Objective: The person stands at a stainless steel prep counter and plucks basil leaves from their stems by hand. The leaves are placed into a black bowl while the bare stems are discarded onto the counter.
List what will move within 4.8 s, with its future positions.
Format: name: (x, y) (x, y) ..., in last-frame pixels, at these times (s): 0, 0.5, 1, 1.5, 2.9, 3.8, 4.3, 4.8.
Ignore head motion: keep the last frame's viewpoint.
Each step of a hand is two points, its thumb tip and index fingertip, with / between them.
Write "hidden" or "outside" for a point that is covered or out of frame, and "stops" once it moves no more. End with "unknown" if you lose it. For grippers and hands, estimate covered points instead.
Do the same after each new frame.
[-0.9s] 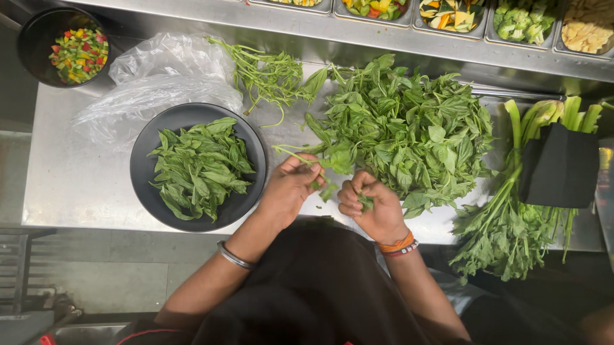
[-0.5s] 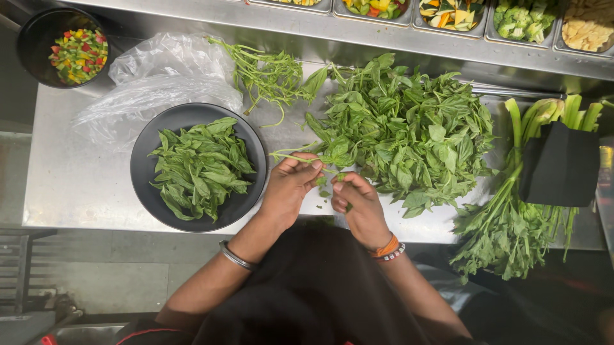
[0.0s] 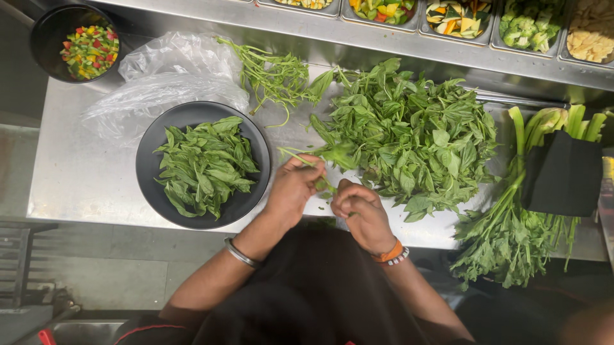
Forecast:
basil sprig: (323, 163) (324, 165) (325, 167) (326, 171) (330, 180) (331, 190) (332, 190) (322, 176)
small handful of basil leaves: (354, 202) (358, 198) (354, 196) (347, 199) (363, 184) (370, 189) stops
left hand: (317, 165)/(317, 161) (318, 164)/(318, 167) (323, 171)/(325, 174) (326, 174)/(329, 176) (333, 190)/(334, 189) (332, 189)/(335, 185) (333, 195)/(342, 190) (336, 184)/(337, 185)
right hand: (345, 203)/(345, 204) (359, 178)/(356, 180) (346, 176)/(349, 176) (344, 181)/(345, 177) (349, 196)/(347, 192) (347, 200)/(345, 196) (350, 198)/(349, 199) (364, 175)/(357, 175)

